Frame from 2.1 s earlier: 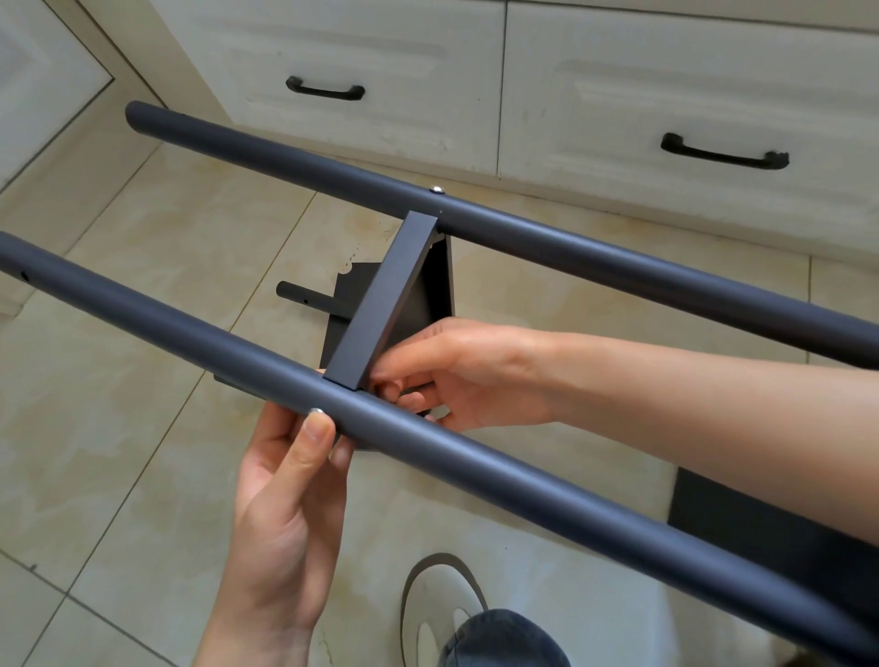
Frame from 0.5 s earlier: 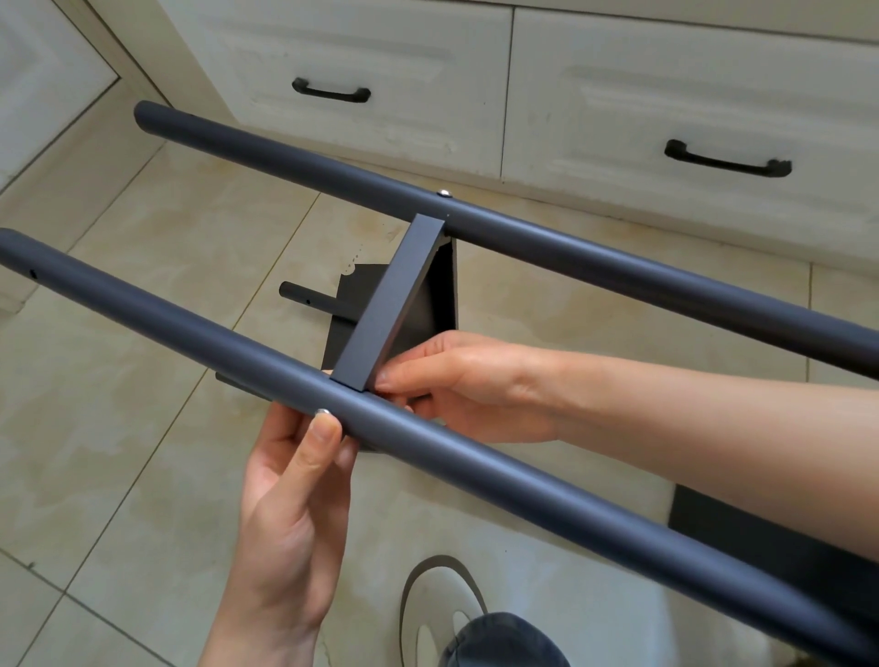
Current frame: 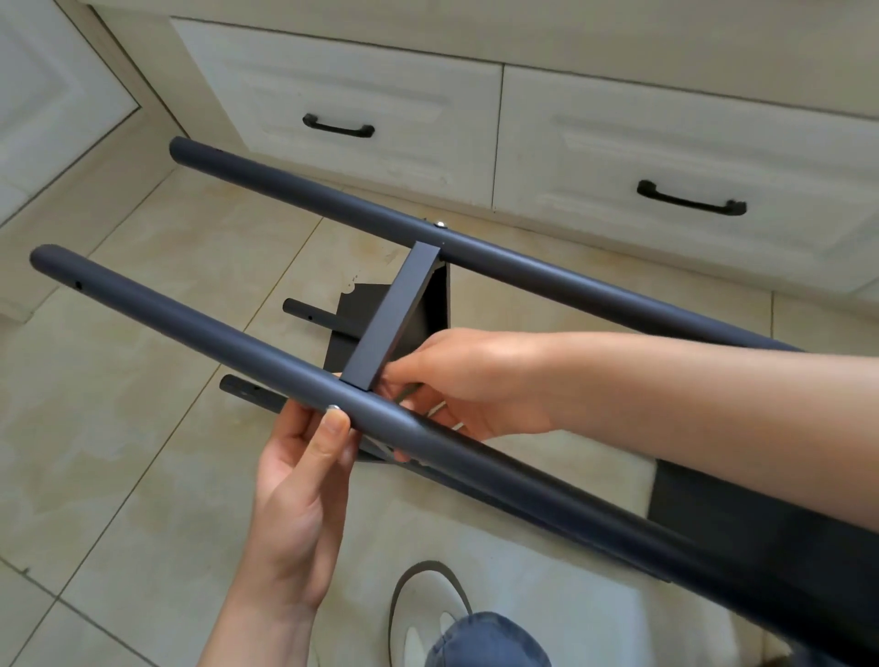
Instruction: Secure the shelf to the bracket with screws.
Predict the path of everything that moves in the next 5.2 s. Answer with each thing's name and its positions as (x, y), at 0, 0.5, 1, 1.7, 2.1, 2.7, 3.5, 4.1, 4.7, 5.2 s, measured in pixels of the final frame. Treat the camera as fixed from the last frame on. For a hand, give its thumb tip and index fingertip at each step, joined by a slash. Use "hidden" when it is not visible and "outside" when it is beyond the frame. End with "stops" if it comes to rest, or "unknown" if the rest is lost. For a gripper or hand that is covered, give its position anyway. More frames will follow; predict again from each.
black four-post shelf rack: (398, 319) (393, 351) (405, 249) (643, 262) (637, 249) (639, 243) (634, 219) (701, 170) (706, 285) (877, 298)
left hand: (350, 415)/(353, 373) (353, 329)/(375, 297) (794, 172)/(805, 116) (696, 410)/(723, 261) (616, 358)/(708, 250) (626, 371)/(713, 255) (390, 377)/(442, 376) (490, 308)/(503, 314) (658, 426)/(630, 395) (866, 478)/(814, 418)
right hand: (384, 379)/(379, 415) (317, 282)/(350, 326) outside/(577, 221) outside outside outside (838, 346)/(810, 340) (561, 297)/(540, 222) outside unknown

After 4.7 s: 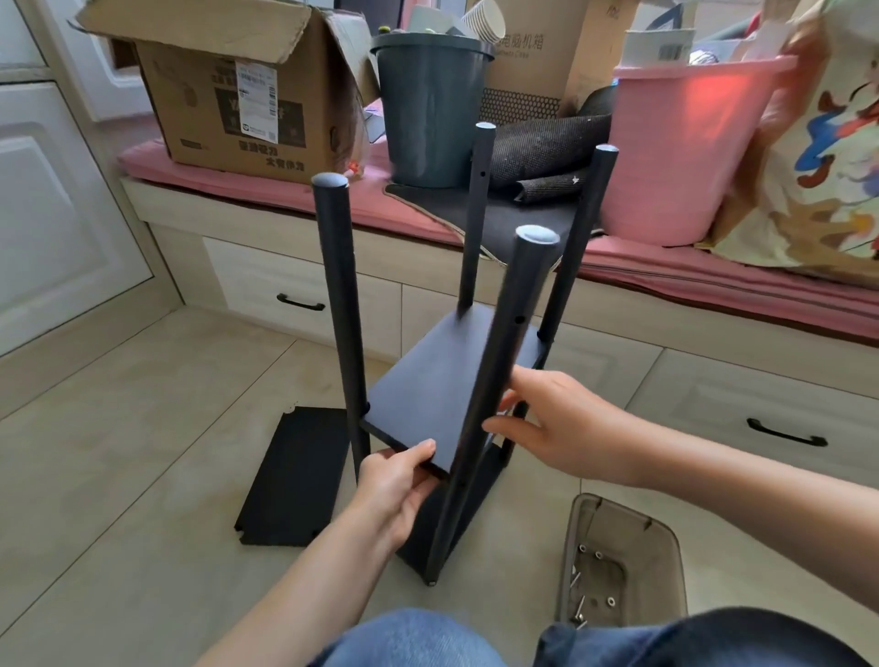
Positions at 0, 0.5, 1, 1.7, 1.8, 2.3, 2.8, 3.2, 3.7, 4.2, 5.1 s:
black four-post shelf rack: (442, 385) (488, 388) (428, 377) (432, 359) (431, 358) (432, 359) (432, 361) (427, 364) (431, 364) (434, 368) (407, 368)
left hand: (434, 449)/(430, 442) (500, 460)/(487, 440) (465, 448)/(453, 438) (473, 412)/(486, 412) (473, 411)/(486, 413) (489, 421)/(488, 418) (483, 420)/(487, 420) (480, 424)/(482, 419) (481, 424)/(492, 424) (478, 424)/(498, 428) (422, 459)/(429, 453)
right hand: (481, 419)/(471, 397) (541, 411)/(552, 402) (498, 382)/(502, 364) (507, 354)/(510, 324) (508, 354)/(510, 324) (503, 357)/(507, 321) (499, 365)/(499, 342) (564, 468)/(561, 464) (571, 583)/(574, 579) (547, 566)/(536, 564) (538, 497)/(538, 496)

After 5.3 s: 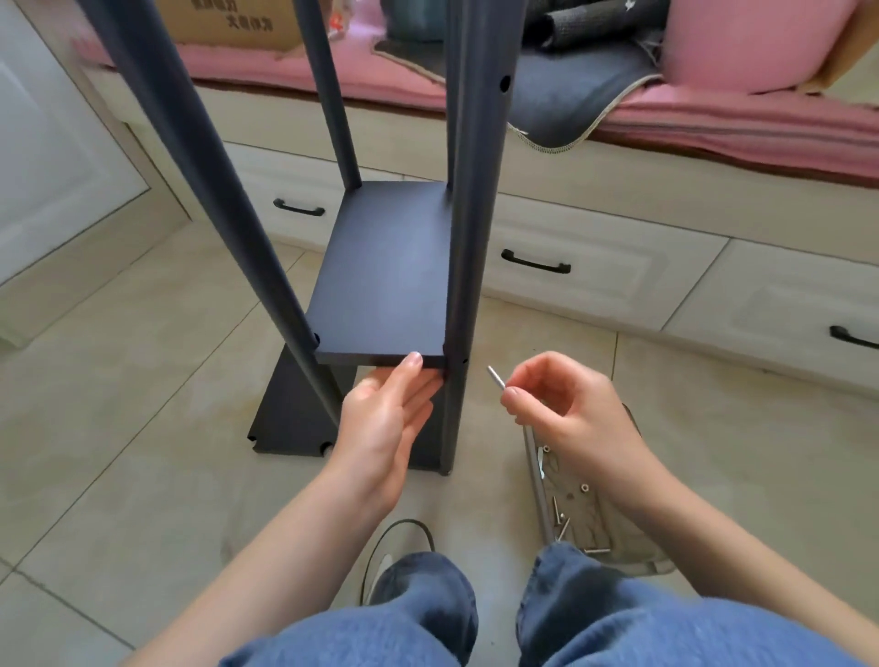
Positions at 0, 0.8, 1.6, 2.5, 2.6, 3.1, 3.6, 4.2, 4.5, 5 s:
silver screw: (497, 378) (474, 372) (474, 372) (471, 366) stops
left hand: (416, 358)/(430, 352) (402, 364)/(428, 316) (419, 337)/(432, 318) stops
right hand: (502, 393)/(505, 392) (483, 389)/(483, 385) (487, 388)/(485, 383) (479, 377)/(478, 371) (479, 376)/(477, 371) (471, 366)/(471, 371) (480, 363)/(476, 365) (474, 367)/(466, 359) (471, 367)/(469, 364) (474, 372)/(475, 372)

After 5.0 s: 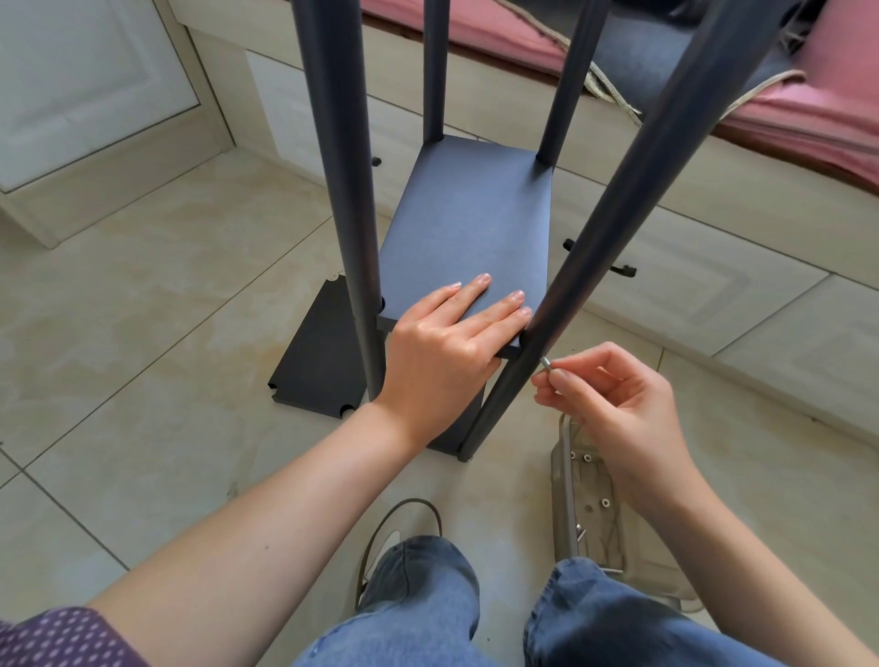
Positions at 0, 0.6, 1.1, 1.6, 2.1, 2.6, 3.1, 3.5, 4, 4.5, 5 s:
left hand: (500, 321)/(510, 306) (504, 324)/(509, 306) (470, 354)/(490, 331) (461, 320)/(491, 298) (470, 321)/(491, 298) (470, 322)/(491, 297) (468, 319)/(493, 295) (471, 317)/(500, 299) (473, 319)/(505, 303) (480, 322)/(507, 306) (476, 359)/(480, 345)
right hand: (552, 373)/(554, 373) (546, 380)/(551, 375) (549, 368)/(549, 369) (539, 370)/(544, 365) (544, 362)/(530, 363) (541, 371)/(533, 386) (541, 365)/(548, 383) (548, 349)/(518, 401) (543, 354)/(526, 386) (539, 363)/(532, 392) (533, 361)/(531, 392)

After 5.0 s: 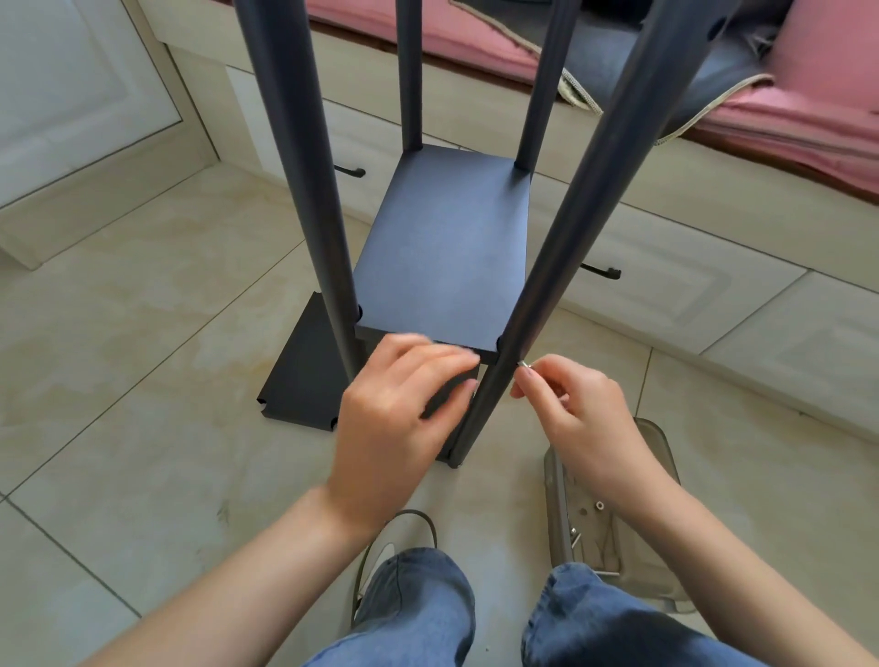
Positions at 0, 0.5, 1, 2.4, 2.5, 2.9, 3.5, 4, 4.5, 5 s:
left hand: (460, 370)/(462, 356) (473, 334)/(485, 327) (466, 328)/(472, 326) (483, 338)/(479, 329) (482, 337)/(480, 330) (477, 335)/(477, 329) stops
right hand: (517, 369)/(516, 400) (520, 369)/(526, 391) (516, 366)/(525, 391) (516, 370)/(543, 400) (517, 366)/(529, 404) (514, 370)/(525, 403) (518, 368)/(520, 398) (522, 363)/(514, 394) (527, 356)/(501, 393) (526, 353)/(488, 393)

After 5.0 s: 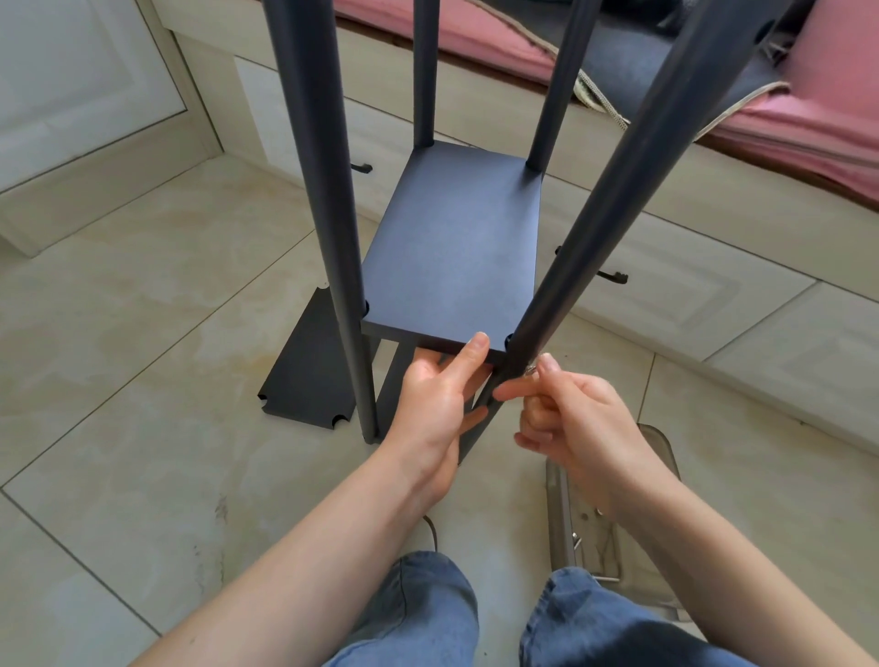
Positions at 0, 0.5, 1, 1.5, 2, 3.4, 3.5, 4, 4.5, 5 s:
black four-post shelf rack: (456, 242) (457, 243) (457, 243) (456, 243) (457, 242) (451, 234) (451, 233) (447, 220) (429, 208) (452, 203)
left hand: (484, 337)/(488, 337) (484, 336)/(486, 334) (485, 339)/(487, 332) (484, 341)/(486, 335) (484, 341)/(489, 338) (470, 321)/(470, 318) (470, 318)/(469, 316) (462, 289)/(464, 293) (440, 252)/(464, 263) (483, 237)/(483, 219)
right hand: (539, 358)/(500, 397) (530, 368)/(524, 381) (532, 362)/(529, 388) (527, 366)/(522, 405) (530, 369)/(527, 399) (524, 355)/(516, 383) (520, 353)/(509, 387) (508, 330)/(514, 377) (522, 294)/(521, 275) (558, 262)/(577, 252)

